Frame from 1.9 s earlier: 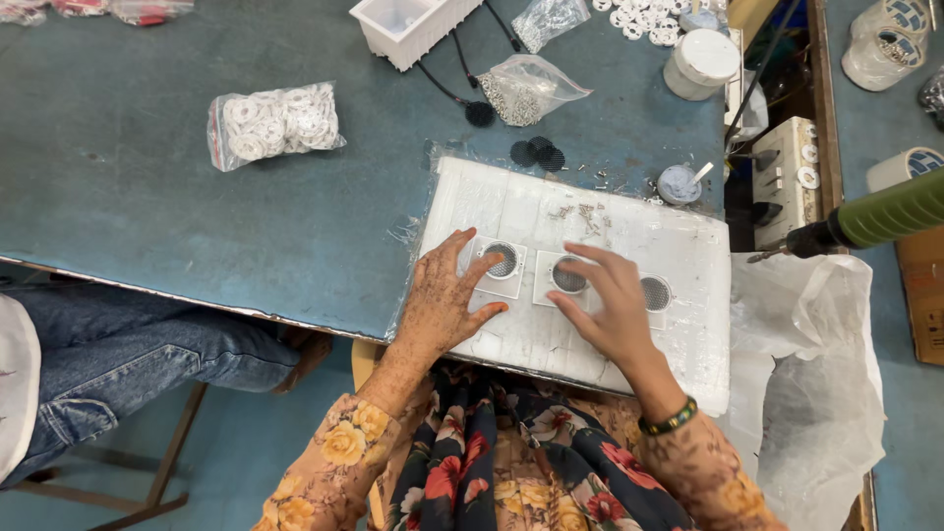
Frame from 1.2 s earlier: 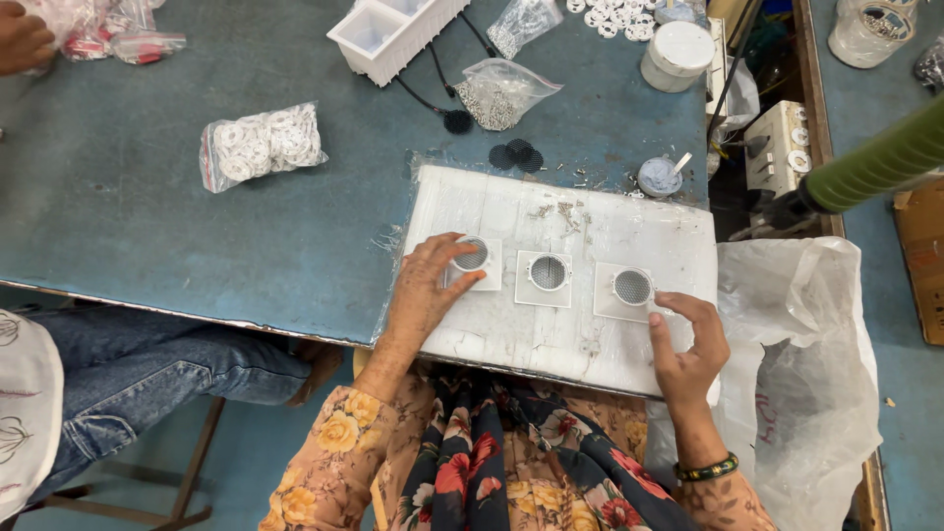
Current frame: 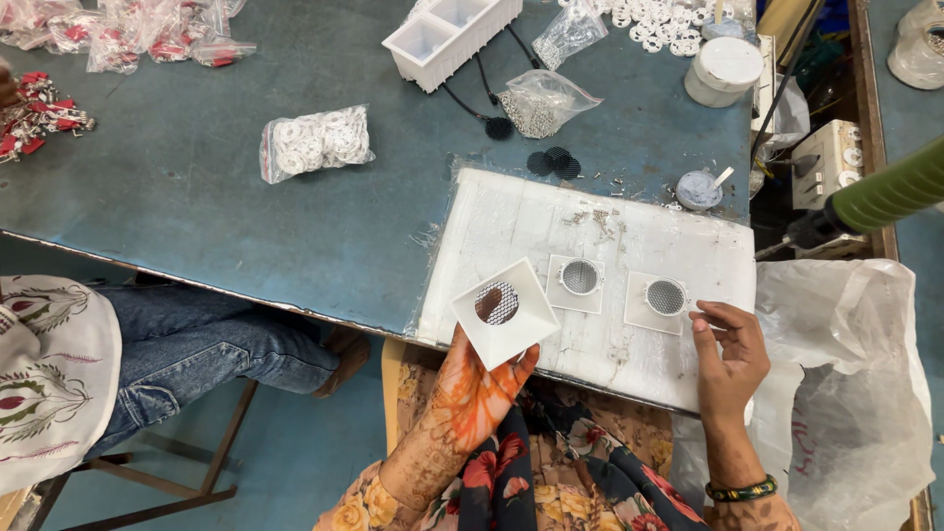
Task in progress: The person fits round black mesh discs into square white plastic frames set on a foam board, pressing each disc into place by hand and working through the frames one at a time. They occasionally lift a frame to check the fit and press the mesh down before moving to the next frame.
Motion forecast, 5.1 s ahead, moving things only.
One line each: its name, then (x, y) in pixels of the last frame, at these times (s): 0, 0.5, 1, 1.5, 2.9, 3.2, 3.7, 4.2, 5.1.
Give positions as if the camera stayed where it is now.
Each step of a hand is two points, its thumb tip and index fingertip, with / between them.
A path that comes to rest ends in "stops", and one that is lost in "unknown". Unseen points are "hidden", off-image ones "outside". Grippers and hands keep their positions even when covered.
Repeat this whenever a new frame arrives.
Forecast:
square white plastic frame: (504, 313) (513, 318) (526, 316) (527, 306) (521, 289) (484, 285) (648, 317) (776, 270) (779, 263)
round black mesh disc: (496, 302) (508, 307) (521, 305) (516, 300) (502, 288) (536, 307) (626, 358) (762, 321) (752, 316)
left hand: (466, 312)/(498, 298) (477, 316)/(513, 299) (492, 313)/(527, 295) (487, 312)/(519, 294) (483, 308)/(495, 297) (461, 306)/(456, 274) (612, 361)/(633, 376) (719, 331)/(767, 333) (723, 326)/(770, 322)
right hand: (698, 321)/(707, 309) (702, 321)/(711, 309) (707, 319)/(715, 305) (711, 317)/(713, 303) (701, 313)/(702, 301) (697, 313)/(699, 300) (688, 312)/(691, 298) (689, 309)/(700, 286) (683, 312)/(692, 292)

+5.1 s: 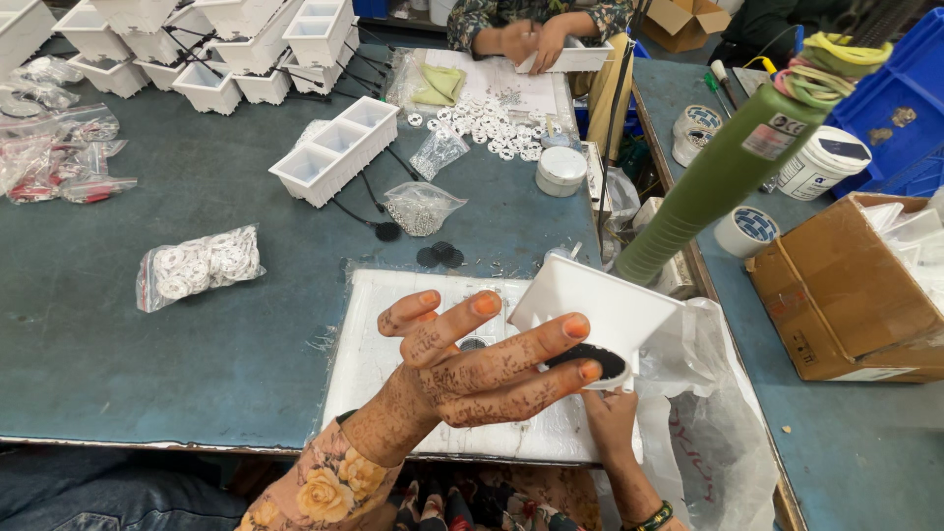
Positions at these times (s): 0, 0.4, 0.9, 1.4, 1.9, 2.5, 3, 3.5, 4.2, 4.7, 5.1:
square white plastic frame: (594, 317) (586, 312) (476, 310) (409, 363) (414, 374) (414, 379) (418, 378) (415, 374) (404, 375) stops
round black mesh disc: (587, 363) (579, 354) (472, 323) (412, 358) (421, 372) (426, 376) (429, 377) (426, 374) (471, 399) (473, 419) (468, 434)
left hand: (573, 375)/(595, 365) (564, 363)/(589, 358) (482, 352)/(479, 325) (424, 388)/(417, 358) (428, 398)/(419, 369) (433, 400)/(409, 363) (432, 403)/(423, 375) (433, 398)/(420, 379) (446, 409)/(431, 383) (470, 421)/(465, 406) (477, 442)/(466, 426)
right hand: (576, 369)/(580, 350) (578, 366)/(581, 346) (577, 366)/(574, 356) (588, 368)/(586, 359) (497, 403)/(497, 388) (426, 392)/(425, 361) (431, 401)/(434, 358) (435, 377)/(448, 349) (489, 410)/(502, 383) (488, 431)/(497, 402) (494, 423)/(492, 415)

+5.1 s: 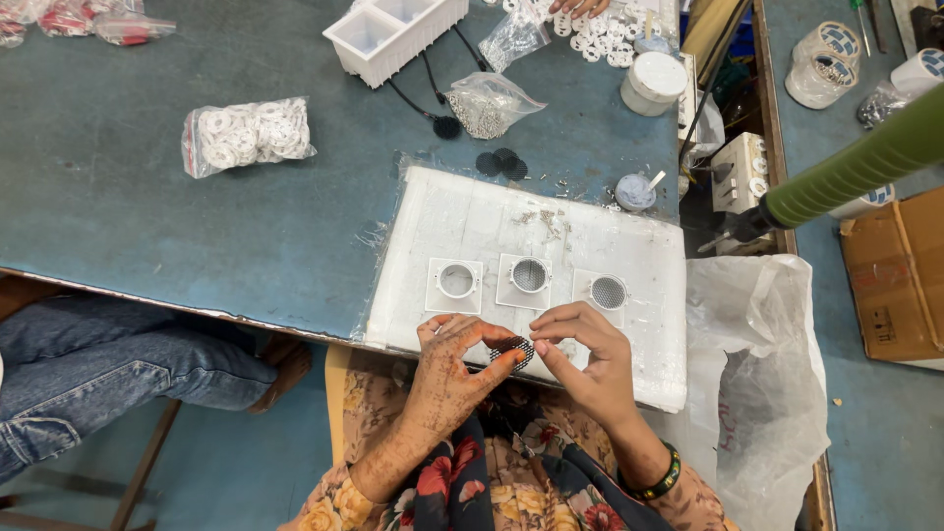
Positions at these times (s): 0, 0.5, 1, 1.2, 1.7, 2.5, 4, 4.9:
left hand: (519, 362)/(509, 344) (521, 368)/(511, 352) (524, 370)/(513, 353) (521, 369)/(510, 356) (522, 372)/(511, 357) (524, 374)/(512, 360) (505, 377)/(496, 360) (493, 375)/(489, 356)
right hand: (539, 346)/(537, 338) (539, 355)/(537, 345) (539, 351)/(530, 350) (542, 355)/(534, 348) (542, 361)/(537, 350) (542, 359)/(536, 353) (532, 373)/(524, 369) (525, 370)/(523, 369)

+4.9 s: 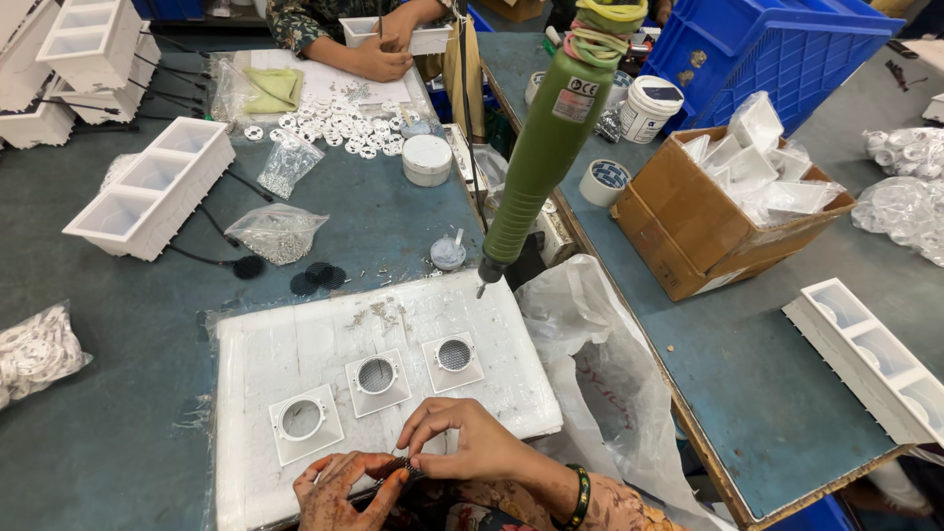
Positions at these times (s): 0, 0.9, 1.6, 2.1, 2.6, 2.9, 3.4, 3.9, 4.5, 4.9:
round black mesh disc: (403, 468) (408, 461) (419, 457) (418, 457) (417, 457) (418, 457) (416, 456) (416, 451) (416, 430) (414, 430)
left hand: (405, 479)/(394, 461) (405, 478)/(390, 467) (416, 475)/(403, 461) (415, 475)/(403, 462) (415, 471)/(403, 459) (414, 472)/(401, 458) (414, 470)/(401, 456) (412, 466)/(400, 455) (414, 436)/(404, 429) (411, 438)/(399, 431)
right hand: (419, 465)/(417, 464) (432, 455)/(430, 449) (467, 420)/(463, 423) (480, 405)/(477, 409) (489, 391)/(484, 395) (490, 388)/(485, 393) (504, 359)/(495, 376) (486, 349)/(491, 333) (482, 347)/(485, 330) (479, 346)/(483, 331)

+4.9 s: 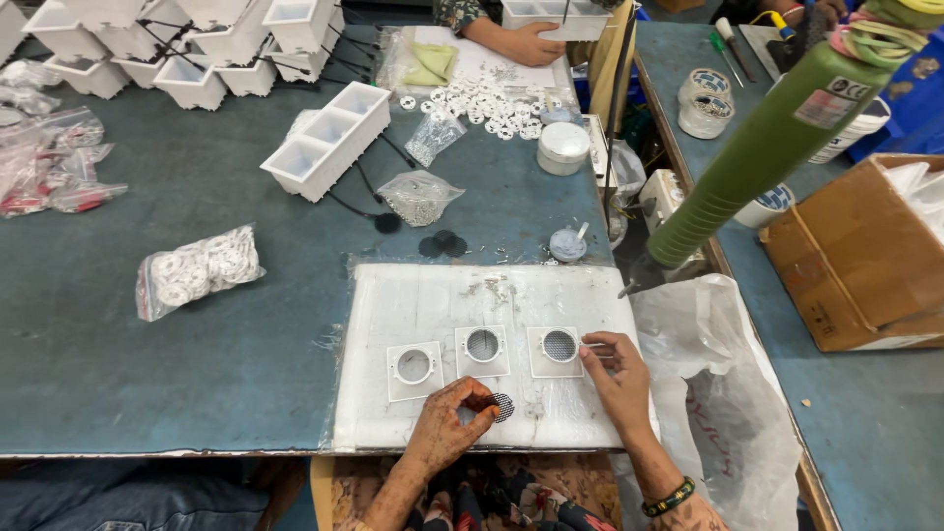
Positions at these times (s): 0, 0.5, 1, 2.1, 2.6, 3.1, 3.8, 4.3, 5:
round black mesh disc: (499, 407) (496, 410) (506, 409) (509, 406) (509, 407) (507, 400) (518, 404) (526, 406) (526, 410)
left hand: (494, 413)/(484, 403) (493, 417)/(482, 405) (502, 417)/(491, 405) (504, 415)/(497, 402) (505, 416)/(499, 401) (495, 401)/(498, 391) (478, 334)/(478, 337) (519, 408)/(513, 406) (516, 412)/(510, 407)
right hand: (579, 344)/(585, 331) (564, 368)/(579, 335) (564, 369)/(573, 341) (562, 365)/(580, 326) (561, 366)/(579, 327) (566, 364)/(586, 325) (569, 355)/(584, 321) stops

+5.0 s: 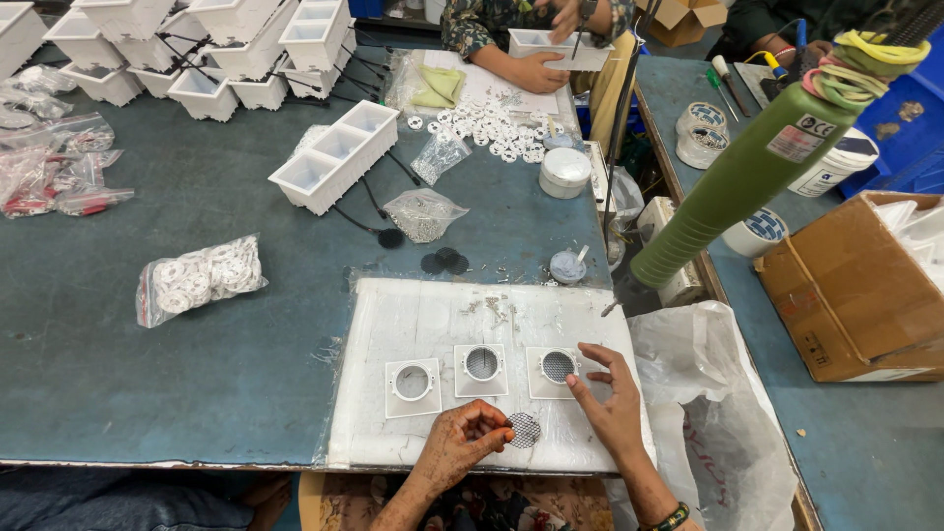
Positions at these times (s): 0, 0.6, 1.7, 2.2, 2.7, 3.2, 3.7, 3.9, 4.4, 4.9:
round black mesh disc: (522, 431) (528, 436) (421, 402) (428, 400) (414, 380) (416, 379) (415, 380) (416, 380) (416, 382) (401, 387)
left hand: (512, 433)/(506, 428) (514, 441)/(508, 430) (406, 409)/(405, 400) (415, 407)/(413, 403) (383, 379)/(372, 363) (407, 380)/(398, 373) (406, 382)/(400, 375) (405, 379)/(400, 372) (409, 379)/(410, 364) (415, 418)/(405, 378)

